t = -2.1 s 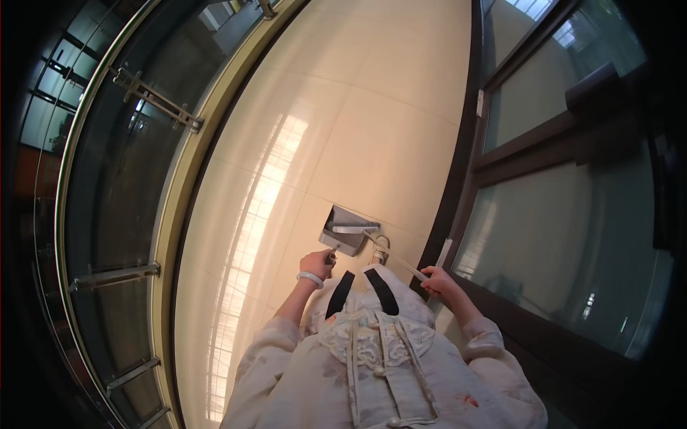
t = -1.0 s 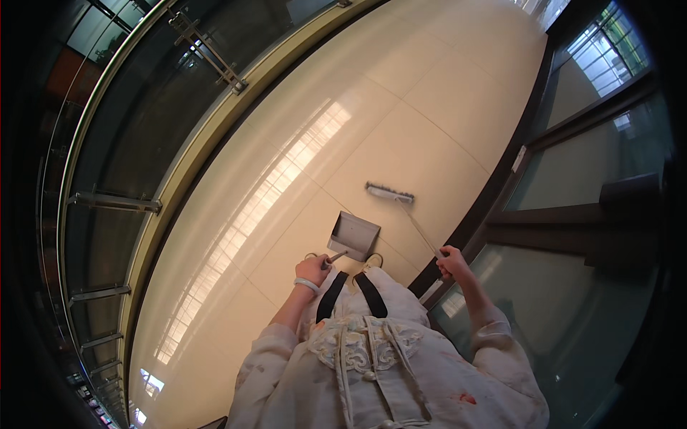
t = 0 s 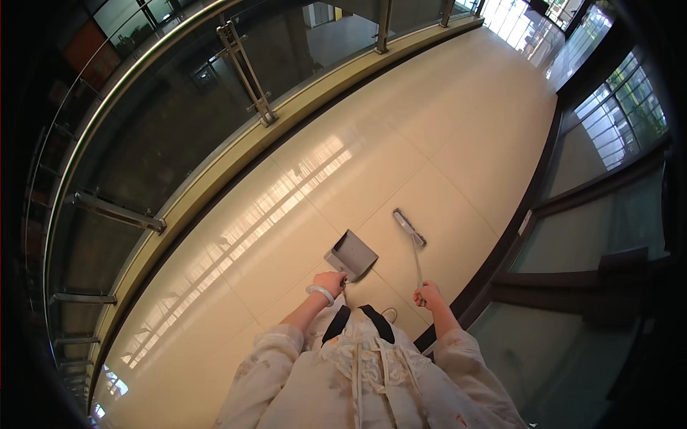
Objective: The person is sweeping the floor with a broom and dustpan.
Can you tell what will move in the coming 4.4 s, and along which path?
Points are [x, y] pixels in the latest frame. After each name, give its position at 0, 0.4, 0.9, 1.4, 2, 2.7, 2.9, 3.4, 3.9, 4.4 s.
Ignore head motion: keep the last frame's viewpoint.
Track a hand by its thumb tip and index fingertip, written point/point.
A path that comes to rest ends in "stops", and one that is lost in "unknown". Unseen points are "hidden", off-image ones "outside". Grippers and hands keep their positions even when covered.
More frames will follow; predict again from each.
gray long-handled dustpan: [352, 256] [346, 251] [375, 248] [426, 266] [450, 275] [463, 279] [469, 280] [472, 259] [474, 229] [472, 211]
gray broom: [414, 242] [365, 259] [441, 276] [456, 287] [490, 298] [487, 300] [495, 310] [482, 289] [472, 256] [506, 258]
left hand: [343, 285]/[343, 278] [334, 273]/[334, 267] [352, 278]/[352, 273] [394, 286]/[395, 281] [421, 288]/[418, 284] [438, 283]/[435, 281] [444, 284]/[443, 282] [454, 264]/[451, 262] [461, 231]/[458, 231] [454, 214]/[452, 213]
right hand: [414, 292]/[418, 285] [398, 321]/[399, 313] [423, 337]/[428, 332] [433, 322]/[435, 319] [464, 339]/[469, 333] [460, 348]/[464, 342] [465, 337]/[468, 334] [459, 342]/[462, 338] [451, 298]/[453, 296] [480, 284]/[483, 283]

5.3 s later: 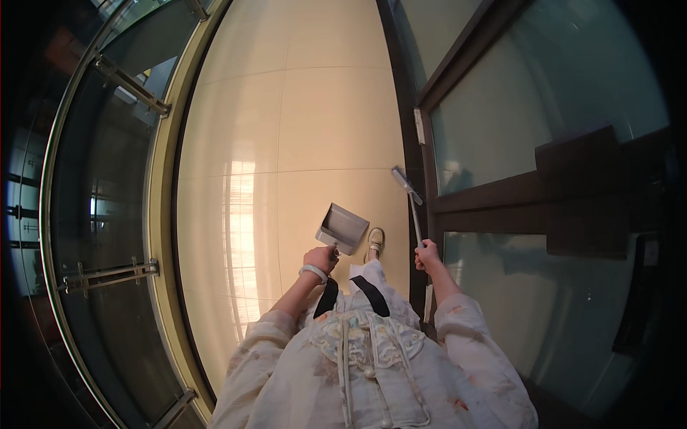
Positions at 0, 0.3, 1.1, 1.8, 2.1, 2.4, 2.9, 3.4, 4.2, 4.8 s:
gray long-handled dustpan: [342, 230] [351, 225] [362, 212] [378, 198] [377, 199] [379, 198] [374, 198] [356, 192] [282, 180] [266, 180]
gray broom: [411, 199] [374, 224] [382, 205] [418, 181] [402, 185] [434, 169] [382, 174] [381, 174] [325, 163] [313, 128]
left hand: [336, 261]/[335, 255] [345, 261]/[344, 255] [356, 256]/[355, 251] [369, 233]/[367, 231] [364, 234]/[362, 233] [366, 231]/[364, 231] [363, 235]/[361, 234] [358, 228]/[356, 223] [291, 205]/[290, 200] [273, 204]/[273, 200]
right hand: [416, 253]/[416, 245] [414, 270]/[411, 259] [423, 238]/[417, 230] [431, 225]/[431, 221] [453, 230]/[449, 223] [447, 214]/[447, 210] [439, 216]/[433, 210] [420, 218]/[414, 210] [366, 193]/[365, 188] [335, 170]/[335, 161]

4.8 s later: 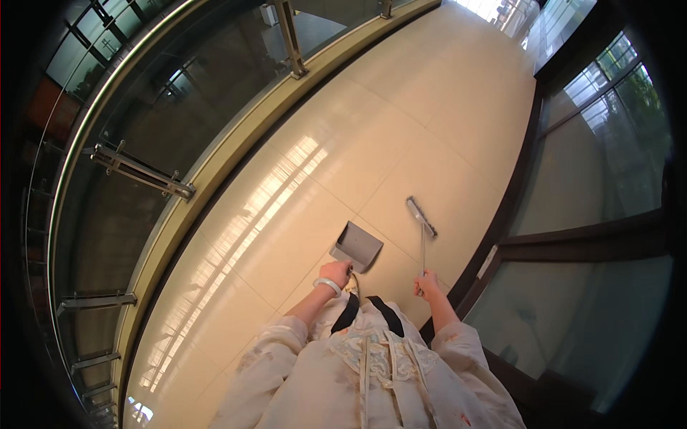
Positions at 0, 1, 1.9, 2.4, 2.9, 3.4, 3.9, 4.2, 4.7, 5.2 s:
gray long-handled dustpan: [356, 248] [400, 236] [436, 231] [458, 223] [456, 210] [463, 190] [455, 182] [449, 170] [465, 173] [496, 195]
gray broom: [423, 231] [443, 225] [444, 228] [508, 218] [464, 234] [498, 223] [482, 208] [481, 203] [496, 202] [507, 216]
left hand: [348, 273]/[350, 267] [403, 260]/[404, 254] [435, 244]/[434, 238] [453, 238]/[455, 232] [462, 227]/[461, 227] [450, 205]/[449, 204] [439, 186]/[439, 186] [434, 176]/[432, 176] [450, 182]/[446, 178] [484, 203]/[480, 203]
right hand: [413, 280]/[417, 270] [459, 272]/[459, 266] [474, 266]/[473, 261] [519, 258]/[513, 258] [493, 285]/[492, 279] [476, 254]/[481, 253] [486, 264]/[487, 259] [465, 237]/[467, 233] [495, 252]/[495, 249] [504, 253]/[504, 251]

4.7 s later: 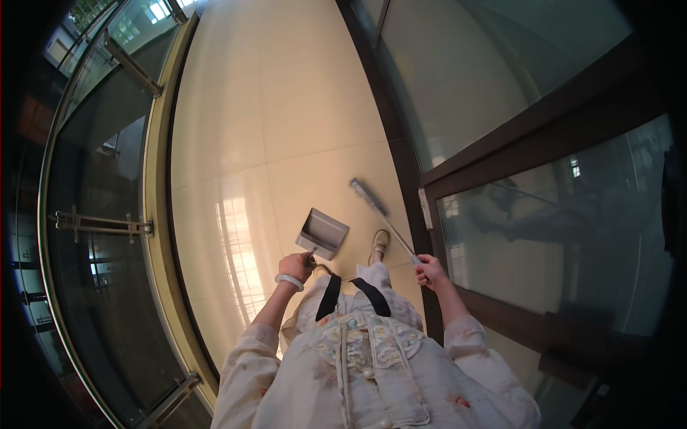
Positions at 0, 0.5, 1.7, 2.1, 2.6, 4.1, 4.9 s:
gray long-handled dustpan: [322, 235] [371, 213] [365, 224] [357, 220] [366, 214] [334, 223] [277, 249]
gray broom: [379, 213] [403, 209] [415, 191] [384, 202] [400, 172] [362, 163] [314, 185]
left hand: [315, 264]/[310, 261] [364, 240]/[362, 241] [370, 249]/[369, 246] [361, 249]/[359, 244] [364, 243]/[362, 244] [344, 257]/[341, 253] [292, 270]/[291, 267]
right hand: [414, 269]/[414, 258] [427, 249]/[426, 245] [454, 239]/[449, 229] [436, 231]/[435, 228] [424, 220]/[421, 215] [399, 197]/[397, 193] [358, 212]/[354, 204]

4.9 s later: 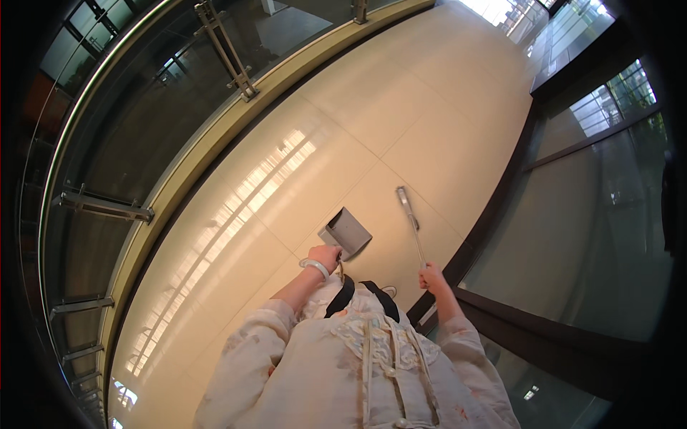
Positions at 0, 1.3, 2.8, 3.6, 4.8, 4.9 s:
gray long-handled dustpan: [345, 234] [364, 222] [461, 197] [456, 158] [427, 130] [426, 130]
gray broom: [412, 223] [382, 236] [501, 218] [492, 201] [436, 144] [442, 143]
left hand: [336, 259]/[338, 256] [342, 247]/[341, 246] [446, 214]/[446, 207] [442, 172]/[442, 169] [409, 133]/[406, 131] [406, 134]/[403, 131]
right hand: [417, 274]/[419, 265] [434, 270]/[429, 262] [481, 248]/[485, 248] [470, 226]/[473, 226] [466, 189]/[463, 187] [475, 188]/[472, 185]

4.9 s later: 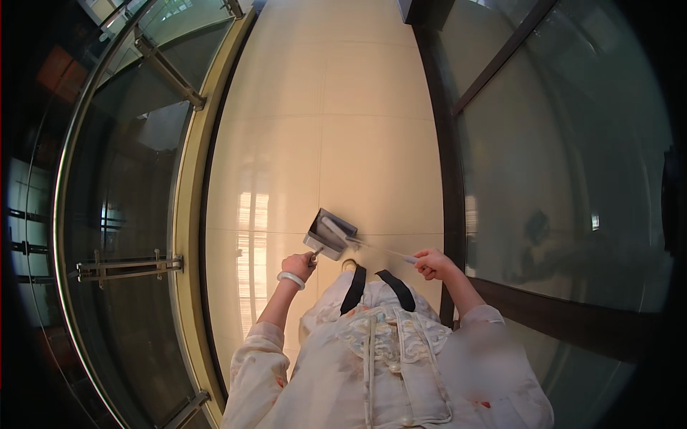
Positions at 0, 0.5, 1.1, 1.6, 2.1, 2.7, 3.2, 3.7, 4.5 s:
gray long-handled dustpan: [328, 236] [318, 247] [345, 231] [418, 201] [432, 194] [437, 185] [420, 154] [385, 135] [363, 121]
gray broom: [353, 240] [357, 216] [405, 209] [463, 193] [466, 181] [449, 193] [464, 146] [413, 146] [385, 131]
left hand: [314, 263]/[310, 261] [305, 284]/[302, 281] [334, 265]/[330, 263] [398, 231]/[394, 227] [418, 219]/[411, 217] [427, 204]/[423, 204] [410, 173]/[408, 173] [375, 150]/[373, 149] [359, 137]/[358, 137]
right hand: [416, 266]/[411, 259] [388, 263]/[386, 256] [449, 272]/[446, 263] [466, 240]/[467, 235] [498, 226]/[495, 219] [490, 236]/[485, 230] [471, 190]/[471, 186] [458, 190]/[455, 184] [442, 162]/[438, 159]

